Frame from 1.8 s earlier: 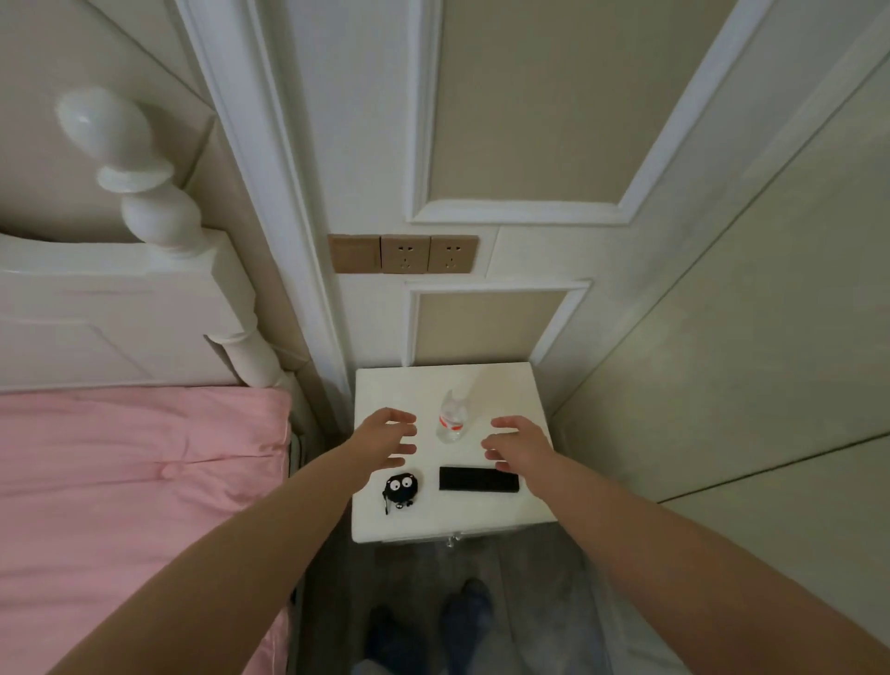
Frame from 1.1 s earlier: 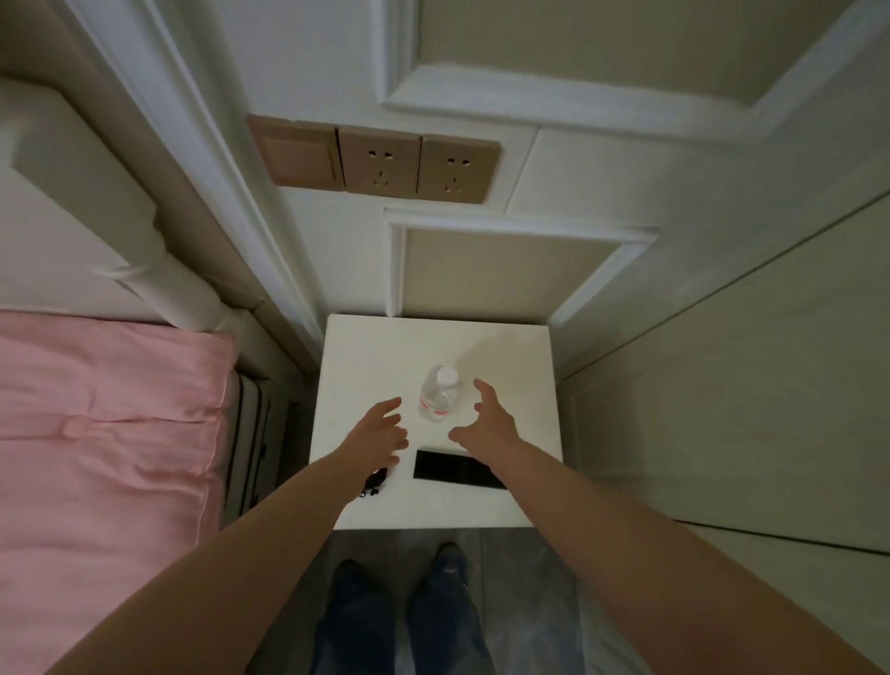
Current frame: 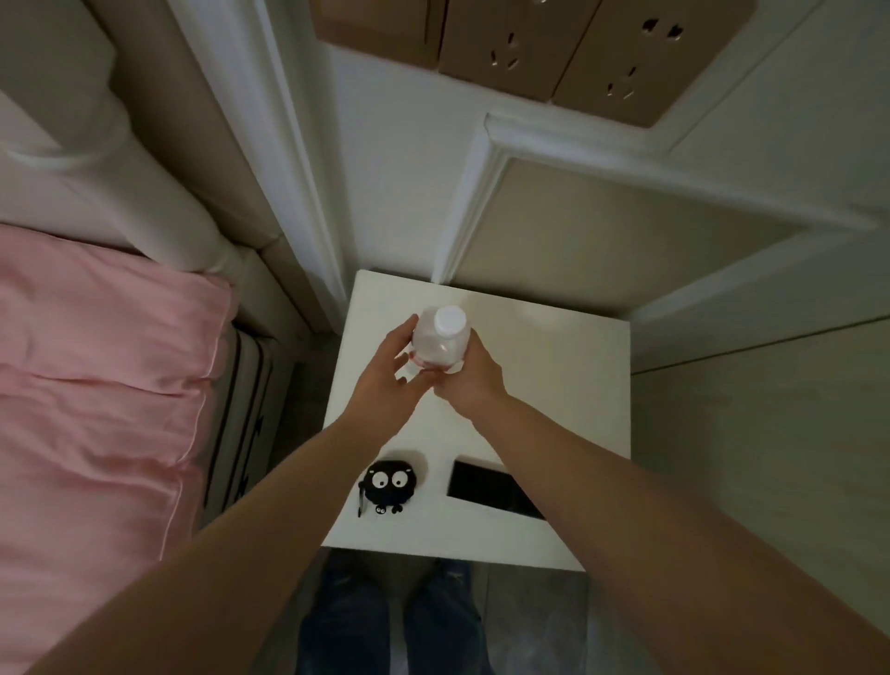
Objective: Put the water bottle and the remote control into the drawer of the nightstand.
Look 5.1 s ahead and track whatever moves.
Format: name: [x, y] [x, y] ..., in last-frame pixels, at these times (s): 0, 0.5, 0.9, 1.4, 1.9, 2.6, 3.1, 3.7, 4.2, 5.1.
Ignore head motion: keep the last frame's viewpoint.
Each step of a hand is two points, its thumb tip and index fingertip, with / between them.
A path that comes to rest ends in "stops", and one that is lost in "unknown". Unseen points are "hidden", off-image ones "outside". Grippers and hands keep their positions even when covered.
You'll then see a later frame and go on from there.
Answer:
clear plastic water bottle: [439, 341] [389, 273] [381, 263] stops
white-fronted wooden nightstand drawer: [447, 564] [447, 564] [447, 564] [447, 564] [447, 564] [447, 564] [447, 564] [444, 554] [455, 570] [451, 616]
left hand: [434, 370]/[417, 318] [352, 300]/[358, 272] [345, 287]/[344, 271] [324, 367]/[325, 353] [332, 447]/[337, 436] [379, 605]/[393, 600] [399, 586]/[406, 562] [406, 598]/[424, 556] [401, 592]/[417, 548] [388, 662]/[399, 611]
right hand: [427, 370]/[448, 329] [373, 304]/[397, 265] [367, 291]/[385, 250] [424, 369]/[439, 353] [430, 426]/[436, 410] [463, 598]/[460, 587] [449, 592]/[449, 543] [454, 575]/[451, 521] [448, 603]/[450, 553] [476, 667]/[474, 622]

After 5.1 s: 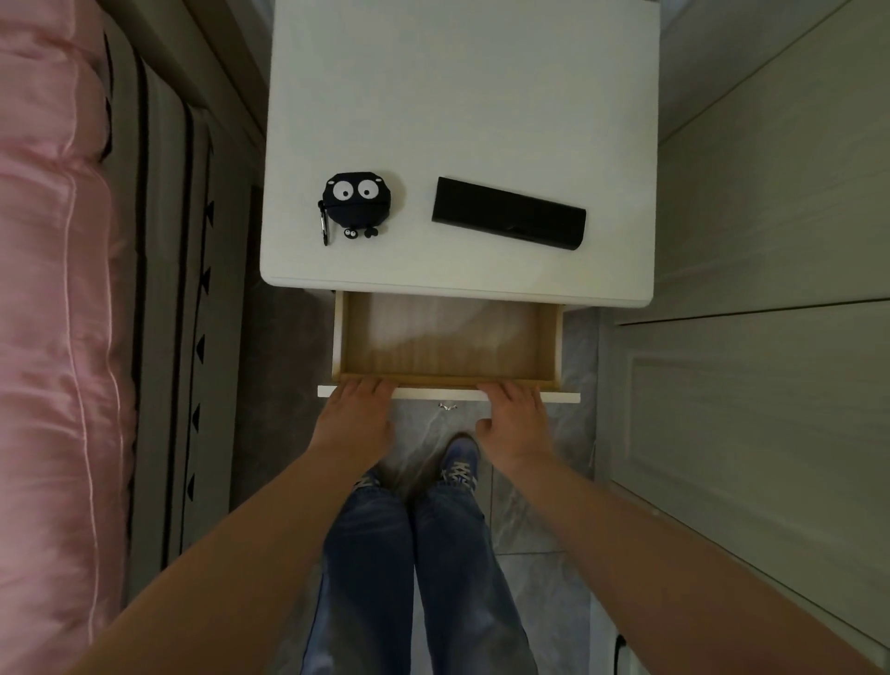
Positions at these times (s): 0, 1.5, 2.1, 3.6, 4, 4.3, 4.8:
black cartoon earbud case: [356, 200] [356, 200] [356, 200] [388, 344] [395, 386] [386, 356] [397, 373]
black remote control: [509, 213] [509, 213] [507, 210] [510, 368] [506, 373] [497, 368] [486, 380]
white-fronted wooden nightstand drawer: [449, 351] [449, 374] stops
left hand: [386, 413]/[394, 371] [378, 459]/[381, 448] [362, 253]/[369, 239] [404, 376]/[392, 324] [405, 417]/[393, 372] [409, 349]/[384, 339] [404, 356]/[385, 355]
right hand: [483, 415]/[479, 379] [455, 410]/[446, 395] [500, 251]/[497, 193] [506, 395]/[506, 349] [503, 394]/[500, 354] [496, 387]/[490, 349] [487, 401]/[477, 367]

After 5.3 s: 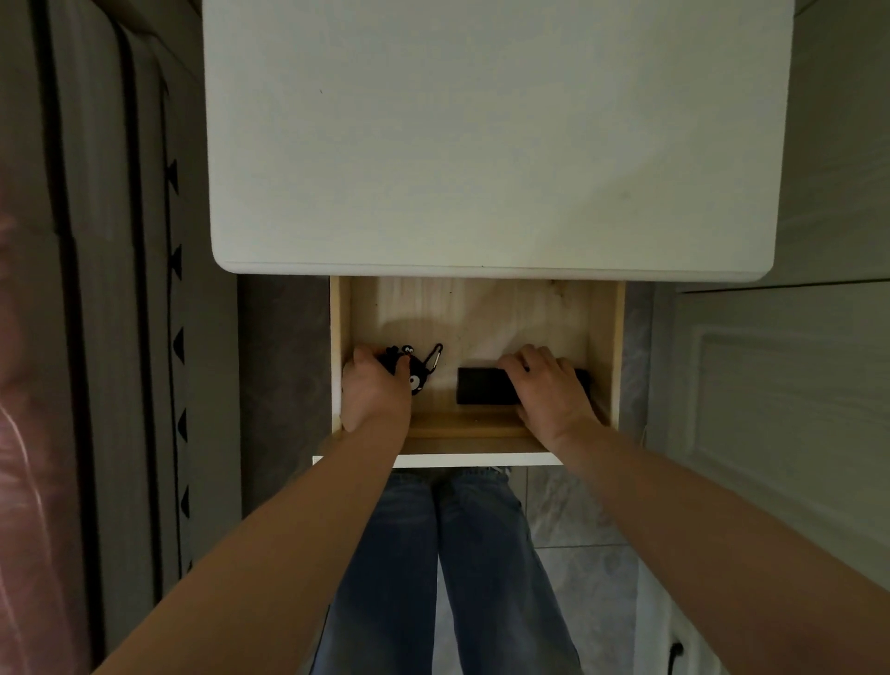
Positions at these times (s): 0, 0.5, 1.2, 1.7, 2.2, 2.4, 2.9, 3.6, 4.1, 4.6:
black cartoon earbud case: [406, 369] [405, 368] [398, 370] [409, 372] [389, 420] [389, 420] [389, 420] [389, 420] [389, 420] hidden
black remote control: [520, 385] [526, 393] [563, 428] [563, 428] [563, 428] [563, 428] [563, 428] [563, 428] [563, 428] hidden
white-fronted wooden nightstand drawer: [476, 373] [476, 373] [476, 373] [476, 373] [476, 373] [476, 373] [479, 373] [482, 352] [482, 322] [483, 292]
left hand: [403, 356]/[377, 356] [387, 397]/[376, 352] [409, 412]/[406, 382] [396, 397]/[414, 355] [425, 442]/[445, 422] [414, 462]/[434, 448] [415, 477]/[417, 459] [409, 442]/[418, 430] [442, 354]/[429, 346] [445, 309]/[432, 289]
right hand: [525, 400]/[504, 364] [518, 399]/[499, 364] [501, 441]/[494, 403] [499, 428]/[489, 388] [504, 471]/[495, 462] [511, 469]/[504, 459] [517, 471]/[505, 464] [532, 444]/[526, 424] [521, 386]/[527, 360] [513, 328]/[522, 301]

